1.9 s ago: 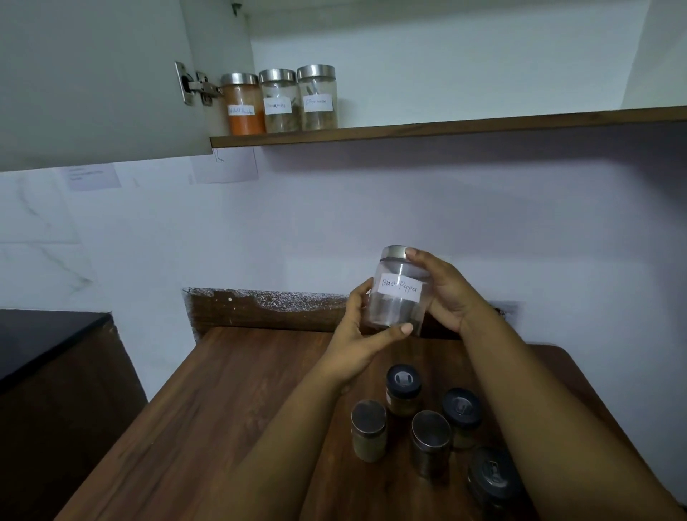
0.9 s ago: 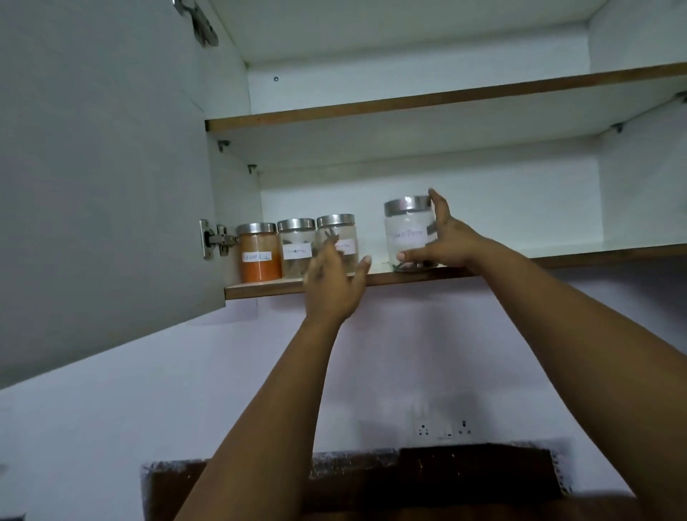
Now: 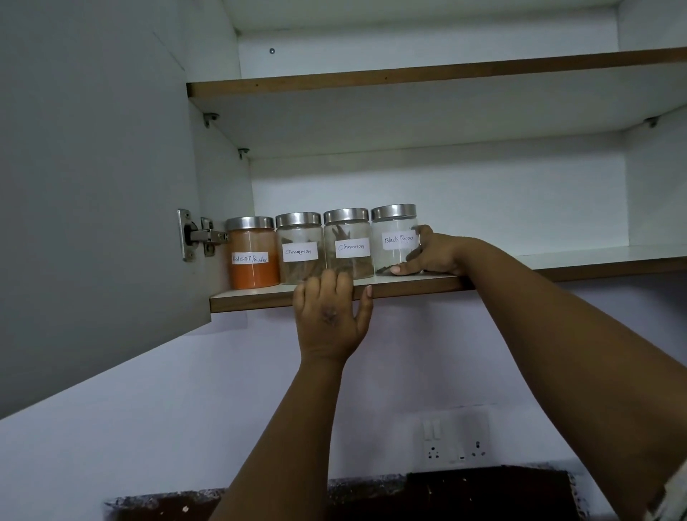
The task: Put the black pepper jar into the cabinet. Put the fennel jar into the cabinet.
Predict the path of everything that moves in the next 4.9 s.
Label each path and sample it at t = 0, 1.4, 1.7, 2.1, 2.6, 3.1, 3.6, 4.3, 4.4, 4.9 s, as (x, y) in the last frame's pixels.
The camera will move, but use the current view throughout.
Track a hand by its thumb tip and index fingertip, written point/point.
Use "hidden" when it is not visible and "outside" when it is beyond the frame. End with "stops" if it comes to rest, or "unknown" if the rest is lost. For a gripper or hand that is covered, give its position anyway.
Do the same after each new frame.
left hand: (359, 285)/(342, 289) (359, 284)/(342, 288) (359, 286)/(343, 288) (353, 336)/(330, 302) outside outside outside outside outside outside/(411, 500)
right hand: (390, 271)/(412, 233) (392, 274)/(422, 238) (398, 262)/(443, 231) (465, 326)/(487, 272) outside outside outside (413, 519)/(415, 512) (418, 518)/(422, 513) (424, 501)/(428, 486)

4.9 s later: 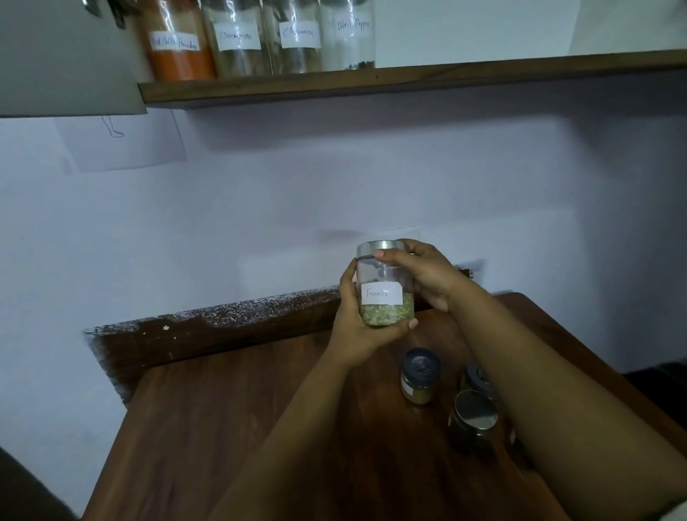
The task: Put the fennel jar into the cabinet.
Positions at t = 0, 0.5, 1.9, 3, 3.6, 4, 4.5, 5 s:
fennel jar with silver lid: (384, 284) (447, 234) outside (413, 23) (404, 25) stops
left hand: (410, 326)/(363, 263) (445, 286)/(411, 226) (564, 49)/outside (380, 54)/(366, 74) (380, 55)/(367, 74) (379, 57)/(367, 75) (383, 62)/(366, 76) (409, 275)/(382, 252)
right hand: (374, 256)/(376, 254) (435, 198)/(421, 206) (557, 56)/outside (409, 63)/outside (404, 61)/outside (409, 62)/outside (429, 72)/(448, 28) (448, 266)/(459, 233)

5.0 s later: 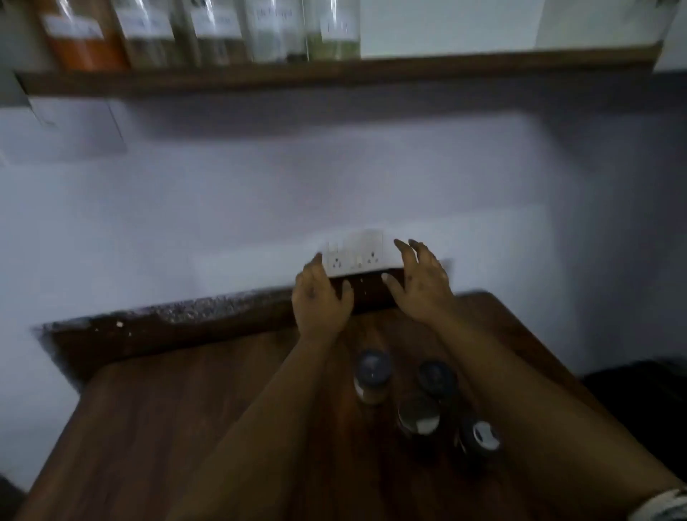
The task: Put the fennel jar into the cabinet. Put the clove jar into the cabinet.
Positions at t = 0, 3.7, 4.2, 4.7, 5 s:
clove jar with silver lid: (419, 426) (419, 228) outside outside (410, 6)
right hand: (385, 273)/(400, 239) (396, 261)/(442, 194) (444, 63)/outside (410, 27)/outside (388, 40)/outside

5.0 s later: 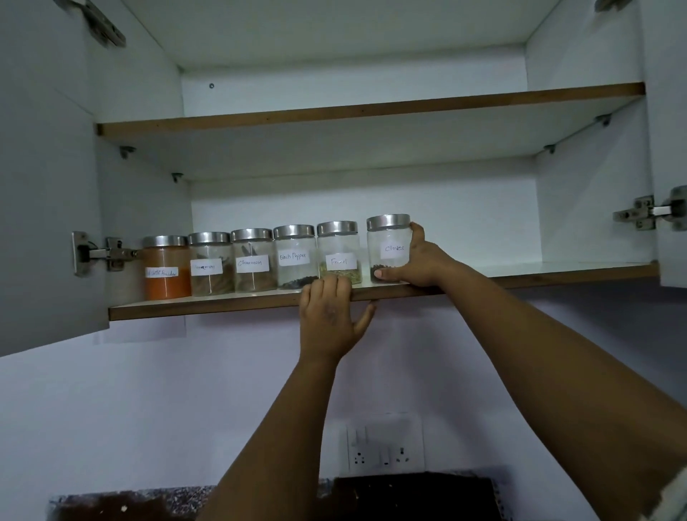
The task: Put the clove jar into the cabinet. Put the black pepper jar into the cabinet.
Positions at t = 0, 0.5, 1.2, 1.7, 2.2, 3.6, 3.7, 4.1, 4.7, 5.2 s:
left hand: (369, 299)/(343, 296) (382, 302)/(343, 299) (380, 301)/(343, 298) (371, 302)/(343, 296) (363, 305)/(342, 296) outside outside outside outside outside
right hand: (374, 271)/(409, 222) (376, 279)/(416, 225) (386, 280)/(406, 248) (390, 282)/(406, 244) (389, 281)/(414, 243) outside outside outside outside outside

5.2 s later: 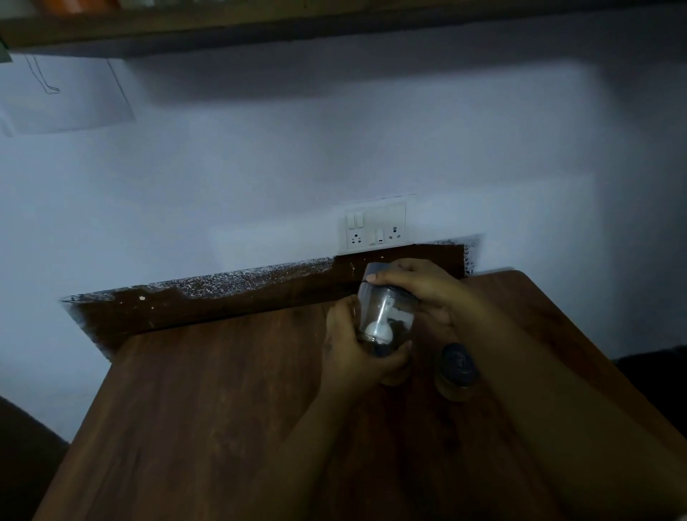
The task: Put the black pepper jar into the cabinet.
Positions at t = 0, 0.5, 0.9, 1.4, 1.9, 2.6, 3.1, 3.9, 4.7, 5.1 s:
black pepper jar with gray lid: (385, 308) (368, 302) (360, 297) (363, 302) (378, 298) (443, 227) outside outside outside outside
left hand: (413, 346)/(367, 302) (381, 341)/(356, 302) (357, 337)/(344, 294) (348, 344)/(350, 298) (370, 337)/(365, 296) (472, 270)/(418, 188) (627, 42)/outside outside outside outside
right hand: (366, 281)/(375, 279) (347, 284)/(362, 272) (351, 265)/(345, 265) (354, 265)/(344, 268) (374, 260)/(361, 265) (469, 173)/(442, 174) outside outside outside outside

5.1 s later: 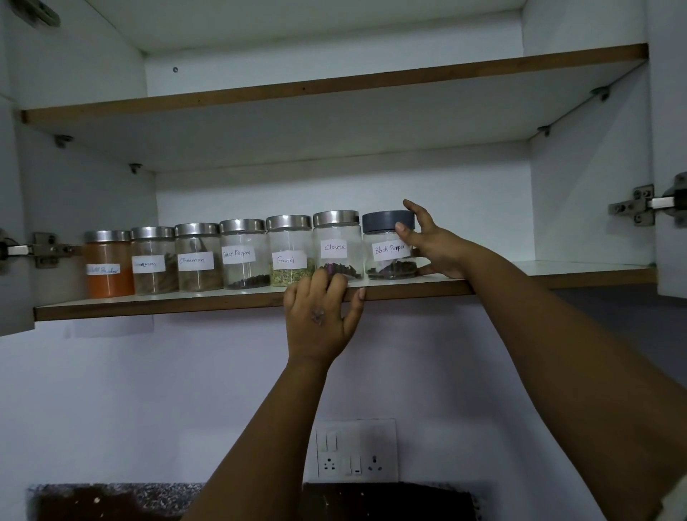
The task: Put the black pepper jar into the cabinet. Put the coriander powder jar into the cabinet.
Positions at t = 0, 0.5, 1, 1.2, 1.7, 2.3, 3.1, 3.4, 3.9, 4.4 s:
left hand: (353, 286)/(336, 291) (353, 287)/(336, 292) (353, 288)/(337, 292) (354, 288)/(336, 290) outside outside outside outside outside outside
right hand: (396, 224)/(405, 201) (398, 224)/(413, 205) (402, 217)/(423, 206) (402, 241)/(427, 214) outside/(420, 466) outside outside outside outside (322, 506)/(328, 511)

